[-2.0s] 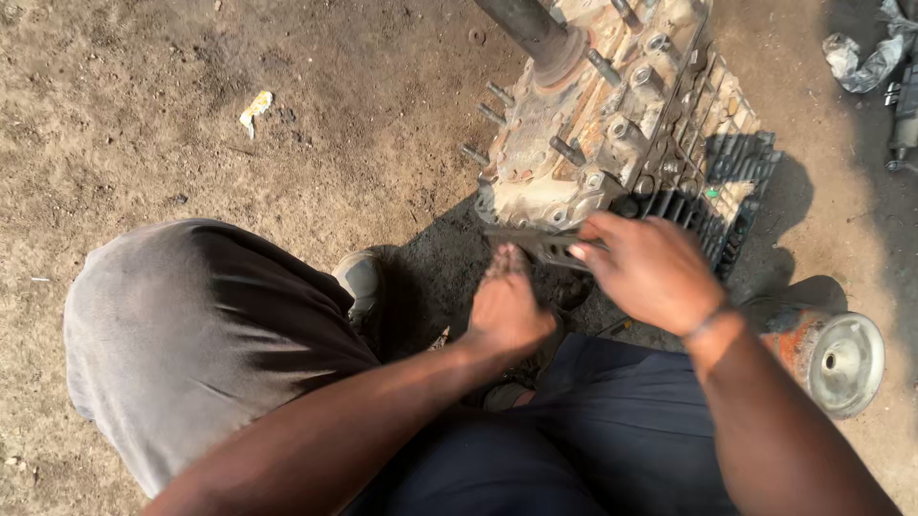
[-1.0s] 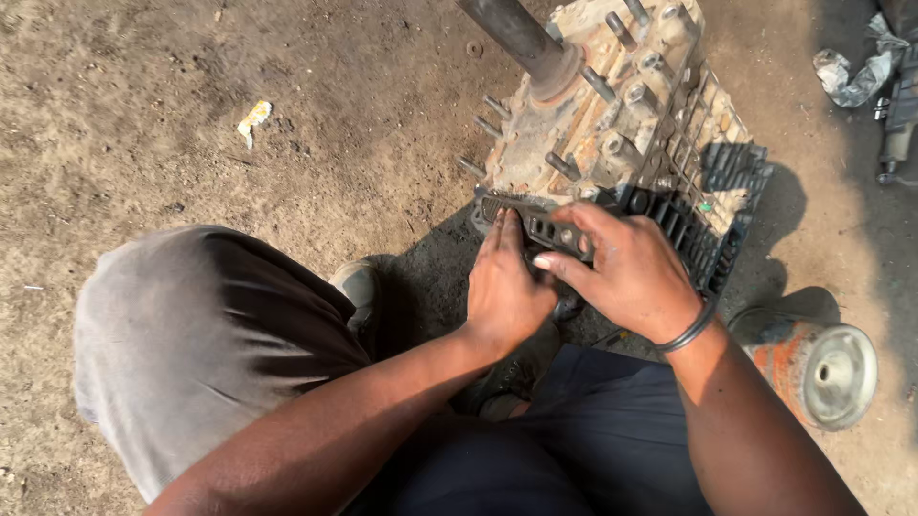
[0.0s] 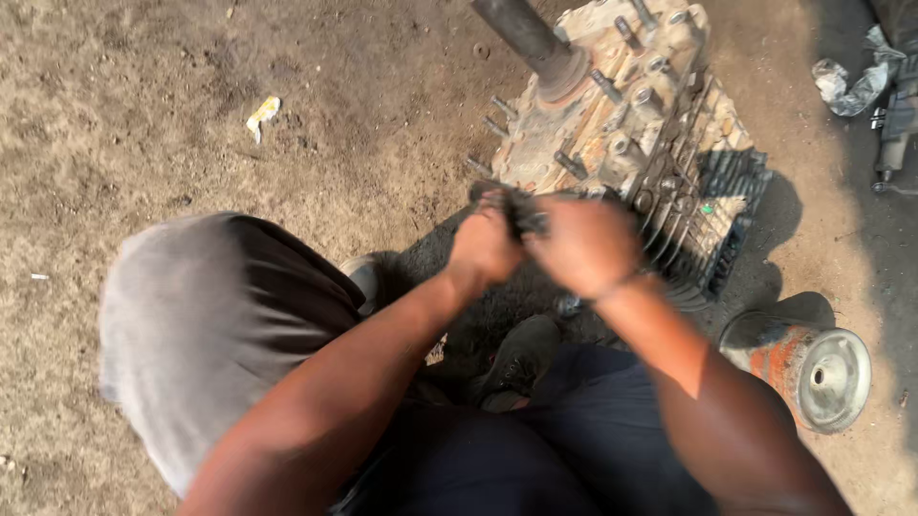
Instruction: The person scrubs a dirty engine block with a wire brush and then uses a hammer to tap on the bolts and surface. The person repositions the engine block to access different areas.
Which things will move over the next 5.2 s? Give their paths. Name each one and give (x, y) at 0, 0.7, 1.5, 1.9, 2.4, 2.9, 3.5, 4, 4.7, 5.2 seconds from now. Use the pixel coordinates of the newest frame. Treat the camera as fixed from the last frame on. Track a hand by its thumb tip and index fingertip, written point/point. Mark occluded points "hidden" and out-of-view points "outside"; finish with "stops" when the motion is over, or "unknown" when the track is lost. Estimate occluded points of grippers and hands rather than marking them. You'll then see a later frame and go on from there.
wire brush: (519, 209) (498, 215) (505, 217) (501, 208) (535, 213) (538, 226) (500, 223) (527, 255) (495, 178) (462, 179)
left hand: (512, 244)/(500, 223) (504, 243)/(489, 214) (504, 252)/(484, 197) (488, 239)/(482, 179) (502, 276)/(497, 208) (510, 296)/(500, 224) (496, 260)/(476, 232) (515, 306)/(488, 237) (502, 193)/(497, 165) (478, 169)/(467, 150)
right hand: (527, 244)/(538, 220) (513, 234)/(524, 226) (518, 249)/(533, 226) (521, 236)/(534, 211) (561, 246)/(562, 210) (564, 261)/(577, 238) (519, 260)/(531, 243) (554, 281)/(548, 248) (601, 164)/(608, 141) (615, 132)/(640, 114)

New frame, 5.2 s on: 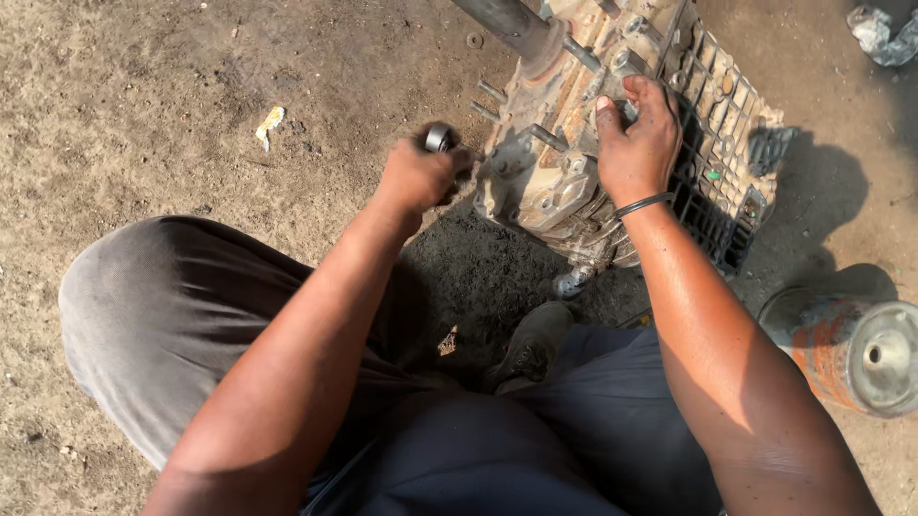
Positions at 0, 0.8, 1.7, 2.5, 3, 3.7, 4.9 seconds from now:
wire brush: (456, 169) (453, 184) (475, 205) (472, 208) (469, 203) (474, 205) (471, 222)
left hand: (469, 157)/(459, 141) (462, 222)/(447, 203) (494, 248)/(475, 233) (487, 261)/(481, 234) (480, 260)/(485, 243) (505, 263)/(474, 218) (488, 275)/(454, 235)
right hand: (603, 103)/(626, 82) (611, 107)/(622, 95) (599, 112)/(613, 108) stops

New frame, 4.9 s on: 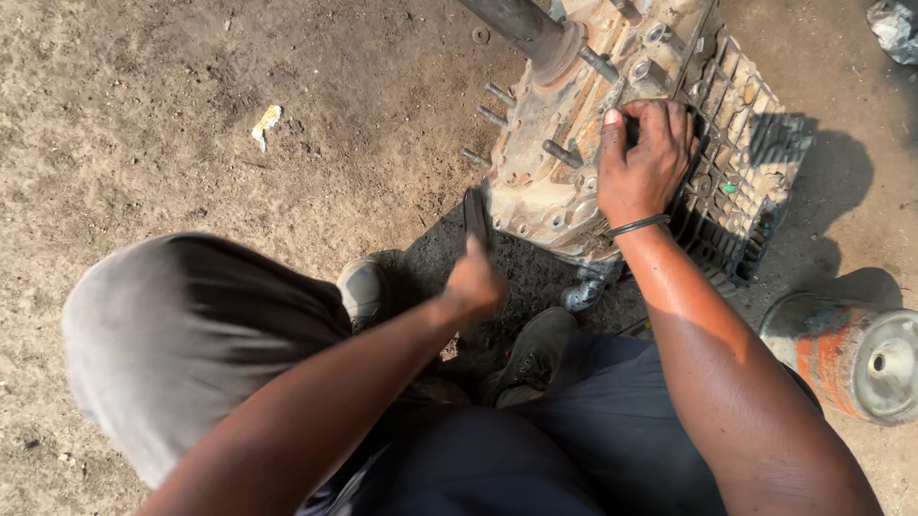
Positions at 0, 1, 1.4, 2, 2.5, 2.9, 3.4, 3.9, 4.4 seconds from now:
wire brush: (476, 224) (469, 203) (472, 206) (482, 240) (514, 276) (510, 269) (517, 255) (529, 262) (530, 261)
left hand: (493, 278)/(459, 236) (500, 251)/(479, 245) (494, 246)/(469, 227) (506, 279)/(484, 253) (526, 288)/(528, 284) (532, 281)/(539, 282) (526, 255)/(530, 258) (534, 272)/(541, 275) (539, 265)/(547, 268)

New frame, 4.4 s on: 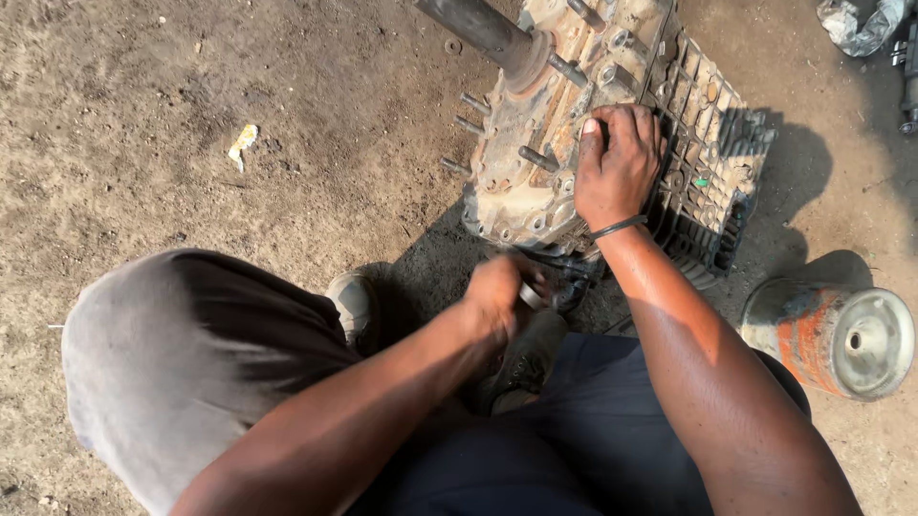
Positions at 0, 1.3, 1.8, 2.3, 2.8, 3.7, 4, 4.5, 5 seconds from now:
wire brush: (519, 268) (524, 257) (513, 251) (507, 252) (505, 263) (494, 266) (499, 272) (439, 249) (502, 201)
left hand: (528, 272)/(536, 275) (524, 258)/(536, 259) (518, 259)/(519, 257) (513, 253)/(521, 267) (511, 267)/(515, 263) (509, 284)/(519, 285) (510, 274)/(518, 275) (464, 295)/(425, 253) (486, 302)/(478, 221)

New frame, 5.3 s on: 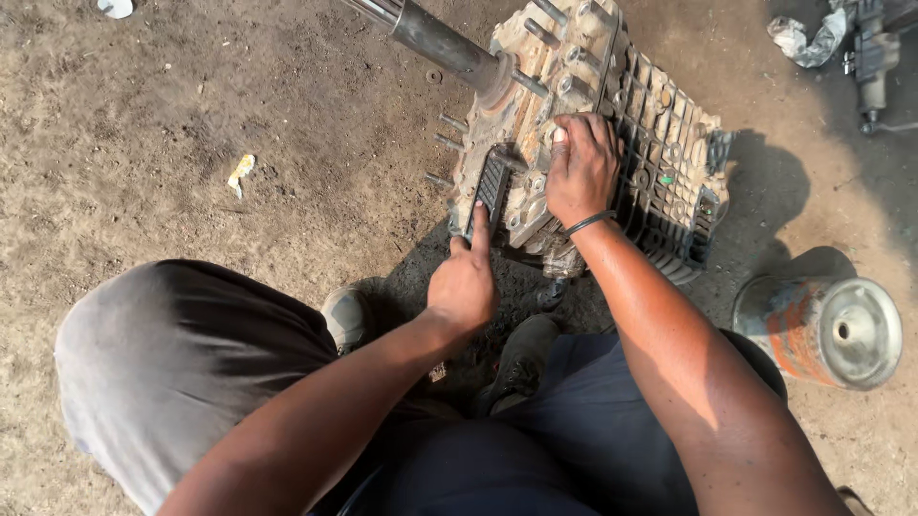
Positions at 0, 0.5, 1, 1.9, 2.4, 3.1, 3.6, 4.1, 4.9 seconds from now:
wire brush: (489, 196) (530, 235) (592, 144) (590, 118) (570, 97) (610, 62) (588, 31) (608, 23) (619, 131)
dirty engine block with shaft: (585, 143) (584, 147) (619, 141) (625, 146) (619, 150) (642, 151) (630, 160) (602, 160) (531, 158)
left hand: (472, 278)/(465, 205) (490, 343)/(493, 248) (535, 176)/(576, 142) (535, 136)/(552, 111) (511, 117)/(542, 105) (573, 109)/(577, 87) (541, 100)/(531, 98) (554, 84)/(578, 23) (584, 132)/(604, 93)
right hand: (561, 135)/(559, 123) (626, 77)/(610, 81) (713, 50)/(691, 59) (715, 32)/(692, 45) (703, 26)/(679, 45) (702, 36)/(687, 51) (622, 46)/(621, 55) (746, 48)/(734, 35) (648, 208)/(628, 211)

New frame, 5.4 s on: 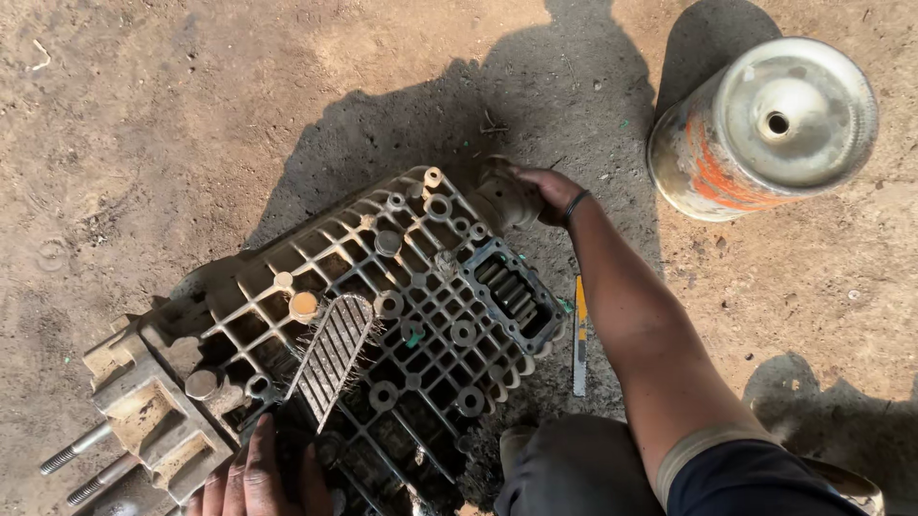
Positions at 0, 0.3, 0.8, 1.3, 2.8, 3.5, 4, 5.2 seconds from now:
wire brush: (328, 364) (324, 364) (310, 370) (319, 359) (174, 468) outside hidden outside
dirty engine block with shaft: (337, 358) (336, 358) (331, 361) (348, 358) outside (281, 495) hidden outside
left hand: (301, 444)/(256, 420) (299, 453)/(256, 423) (287, 452)/(249, 424) (301, 442)/(257, 416) outside/(200, 498) outside outside outside
right hand: (512, 170)/(496, 177) (516, 160)/(496, 177) (502, 174)/(492, 191) (517, 177)/(499, 184) outside (336, 406)/(350, 361) (252, 384)/(272, 359) (545, 70)/(550, 90)

